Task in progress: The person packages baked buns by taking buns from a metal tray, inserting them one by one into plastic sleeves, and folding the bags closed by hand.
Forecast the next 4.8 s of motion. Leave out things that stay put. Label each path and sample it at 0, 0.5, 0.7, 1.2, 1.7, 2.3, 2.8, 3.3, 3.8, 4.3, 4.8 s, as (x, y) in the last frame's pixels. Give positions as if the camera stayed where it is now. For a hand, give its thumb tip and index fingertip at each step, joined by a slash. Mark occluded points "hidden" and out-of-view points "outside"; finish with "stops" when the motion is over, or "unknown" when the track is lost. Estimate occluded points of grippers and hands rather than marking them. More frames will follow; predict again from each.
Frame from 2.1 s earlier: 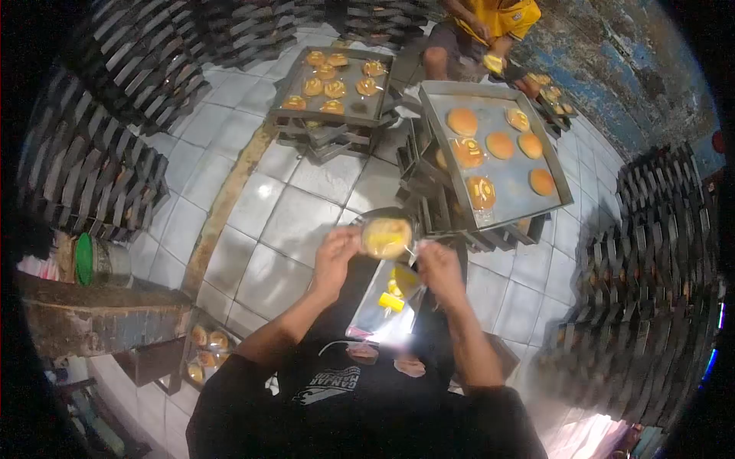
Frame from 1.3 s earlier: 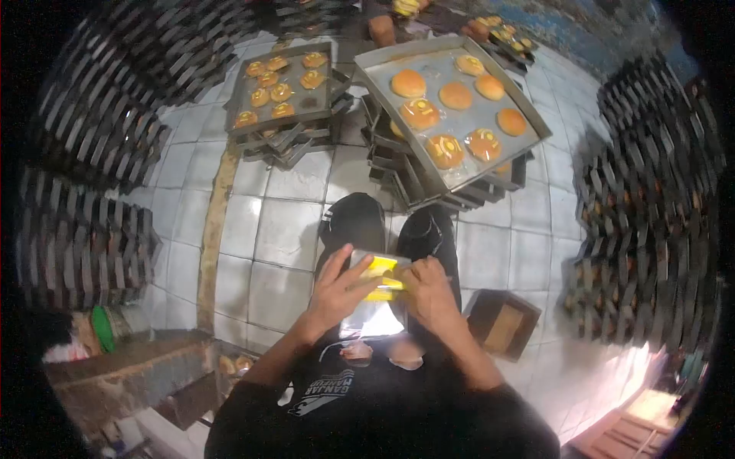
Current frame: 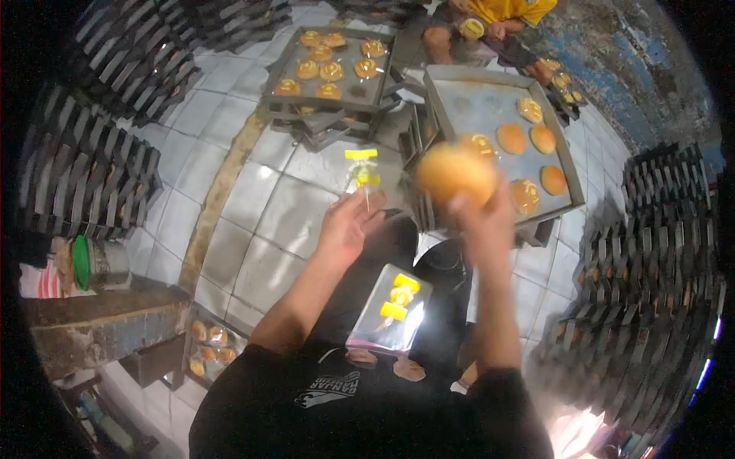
round golden bun: (456, 174) (379, 240) (389, 219) (371, 195) (384, 234) (397, 243) (443, 198) (455, 97) stops
clear sleeve with yellow label: (362, 174) (371, 191) (387, 203) (371, 190) (385, 230) (398, 240) (443, 197) (455, 97) stops
clear sleeve with yellow label: hidden hidden hidden hidden hidden hidden hidden hidden (393, 310) (413, 256) (395, 211)
left hand: (360, 191)/(370, 192) (377, 220)/(398, 219) (381, 245)/(389, 230) (327, 196)/(367, 186) (342, 230)/(379, 229) (363, 215)/(370, 227) (386, 213)/(398, 202) (482, 381)/(505, 364) (380, 303)/(389, 287) (392, 276)/(397, 281) (390, 237)/(396, 237)
right hand: (455, 191)/(471, 167) (386, 288)/(389, 259) (392, 279)/(395, 245) (387, 318)/(389, 316) (404, 287)/(417, 269) (430, 226)/(429, 240) (462, 243)/(450, 240) (379, 238)/(384, 220) (464, 308)/(473, 290) (525, 210)/(538, 186) (545, 171)/(554, 171)

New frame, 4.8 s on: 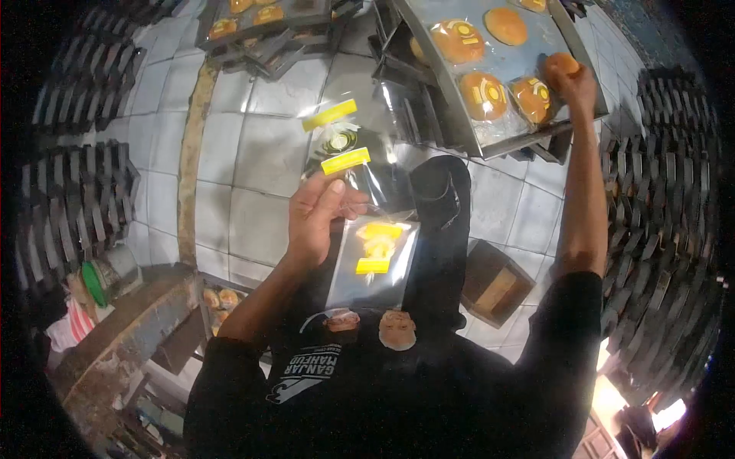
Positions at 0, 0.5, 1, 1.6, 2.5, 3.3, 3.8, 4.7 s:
round golden bun: (560, 67) (549, 162) (400, 219) (328, 186) (324, 118) (361, 177) (357, 179) (571, 71)
clear sleeve with yellow label: (340, 143) (292, 97) (285, 103) (330, 104) (335, 105) (368, 166) (361, 174) (571, 71)
left hand: (337, 182)/(350, 177) (271, 142)/(285, 138) (254, 151)/(265, 144) (294, 180)/(320, 162) (245, 150)/(299, 124) (294, 181)/(324, 181) (300, 218)/(306, 224) (371, 293)/(378, 275)
right hand: (556, 68)/(568, 69) (589, 249)/(568, 149) (399, 309)/(395, 216) (331, 247)/(312, 216) (319, 273)/(314, 261) (363, 207)/(373, 200) (378, 229)/(372, 244) (437, 320)/(435, 286)

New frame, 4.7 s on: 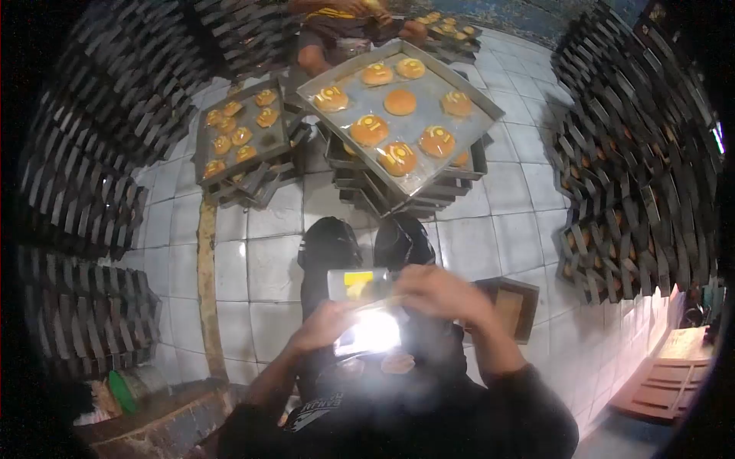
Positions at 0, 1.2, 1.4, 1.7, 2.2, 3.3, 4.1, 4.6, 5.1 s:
round golden bun: (400, 102) (395, 116) (351, 235) (343, 244) (301, 223) (341, 266) (281, 75) (199, 138) (199, 138)
clear sleeve with yellow label: (367, 303) (310, 208) (320, 201) (346, 202) (310, 214) (348, 262) (280, 71) (199, 138) (199, 138)
clear sleeve with yellow label: hidden hidden hidden hidden hidden hidden hidden (332, 303) (317, 243)
left hand: (358, 307)/(360, 293) (293, 228)/(304, 223) (299, 211)/(308, 210) (314, 228)/(334, 222) (289, 230)/(296, 217) (286, 240)/(297, 241) (319, 268)/(312, 251) (340, 314)/(330, 289) (318, 264)/(329, 266)
right hand: (404, 299)/(394, 276) (391, 128)/(397, 105) (348, 255)/(343, 221) (350, 263)/(334, 251) (321, 254)/(301, 234) (311, 247)/(320, 243) (260, 139)/(264, 119) (341, 313)/(323, 282) (451, 241)/(457, 240)

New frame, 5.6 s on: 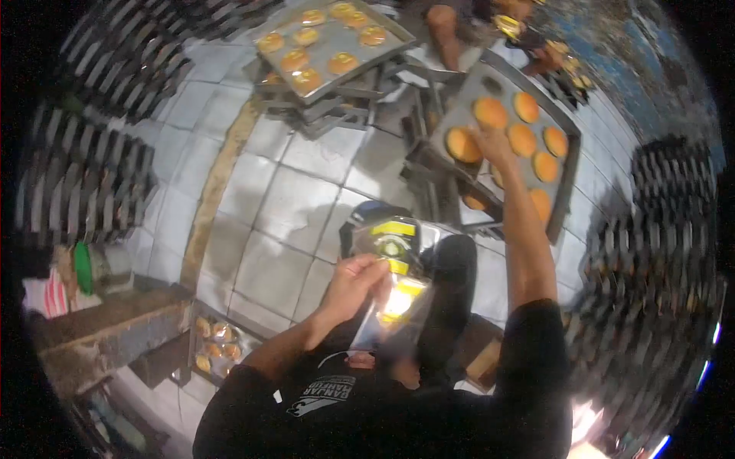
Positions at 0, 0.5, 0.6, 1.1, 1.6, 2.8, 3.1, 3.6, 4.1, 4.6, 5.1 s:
round golden bun: (463, 145) (480, 208) (422, 283) (374, 263) (378, 217) (381, 265) (392, 266) (402, 276) (411, 229) (469, 151) (469, 151)
clear sleeve with yellow label: (392, 248) (364, 177) (373, 178) (361, 188) (380, 201) (389, 250) (394, 252) (402, 268) (411, 227) (469, 151) (469, 151)
clear sleeve with yellow label: hidden hidden hidden hidden hidden hidden hidden hidden hidden (391, 322) (429, 354)
left hand: (384, 263)/(388, 275) (355, 204)/(367, 206) (366, 197)/(375, 198) (361, 240)/(386, 238) (342, 220)/(382, 209) (355, 250)/(386, 247) (370, 244)/(384, 244) (379, 243)/(385, 253) (365, 245)/(375, 246) (379, 320)/(387, 308) (402, 352)/(419, 345)
right hand: (475, 124)/(481, 126) (471, 223)/(483, 195) (429, 289)/(442, 264) (379, 308)/(376, 283) (384, 304)/(383, 292) (391, 316)/(400, 301) (415, 272)/(415, 270) (437, 257)/(434, 278) (436, 273)/(425, 279) (415, 323)/(423, 307) (451, 360)/(460, 340)

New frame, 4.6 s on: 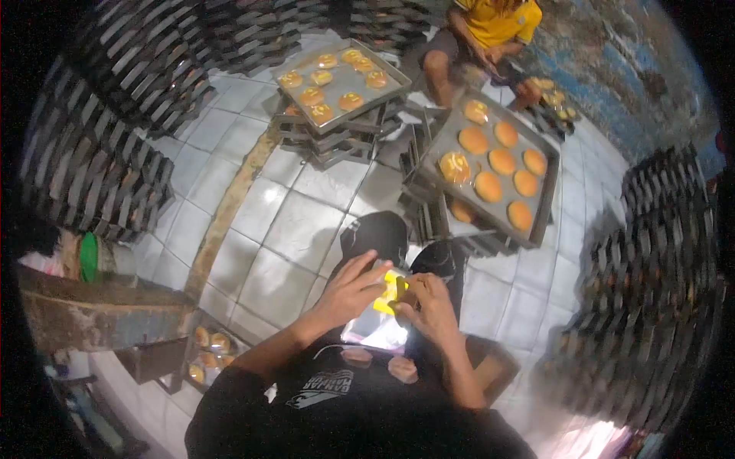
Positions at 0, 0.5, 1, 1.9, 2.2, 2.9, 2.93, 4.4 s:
round golden bun: (488, 186) (488, 186) (488, 186) (488, 186) (482, 186) (422, 252) (418, 253) (372, 229)
clear sleeve with yellow label: (387, 296) (424, 315) (405, 287) (397, 210) (397, 205) (419, 211) (416, 215) (372, 230)
left hand: (376, 296)/(384, 283) (397, 316)/(411, 307) (385, 296)/(376, 303) (393, 232)/(397, 241) (393, 230)/(398, 230) (407, 217)/(423, 222) (404, 220)/(420, 225) (343, 208)/(373, 205)
right hand: (409, 297)/(415, 281) (441, 323)/(448, 302) (425, 296)/(432, 276) (499, 186)/(501, 190) (478, 183)/(493, 178) (426, 270)/(431, 255) (422, 270)/(426, 253) (392, 285)/(403, 273)

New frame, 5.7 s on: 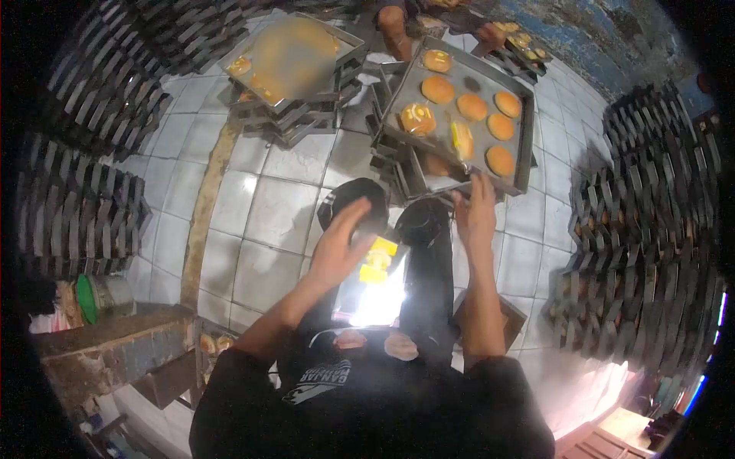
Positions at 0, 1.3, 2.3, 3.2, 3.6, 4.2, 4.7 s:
round golden bun: (462, 141) (444, 108) stops
round golden bun: (500, 161) (477, 154) (428, 198) (340, 170) (335, 175) (356, 237) (356, 240)
clear sleeve with yellow label: (462, 141) (444, 108) stops
clear sleeve with yellow label: (376, 266) (372, 187) (353, 161) (347, 167) (335, 175) (357, 237) (358, 239)
left hand: (368, 234)/(371, 214) (358, 208)/(365, 214) (348, 169)/(357, 168) (333, 172)/(348, 160) (297, 165)/(336, 153) (338, 190)/(352, 189) (341, 192)/(350, 196)
right hand: (455, 191)/(464, 182) (483, 153)/(491, 144) (430, 212)/(435, 180) (359, 206)/(351, 182) (342, 248)/(352, 241) (372, 194)/(381, 207) (375, 198)/(385, 206)

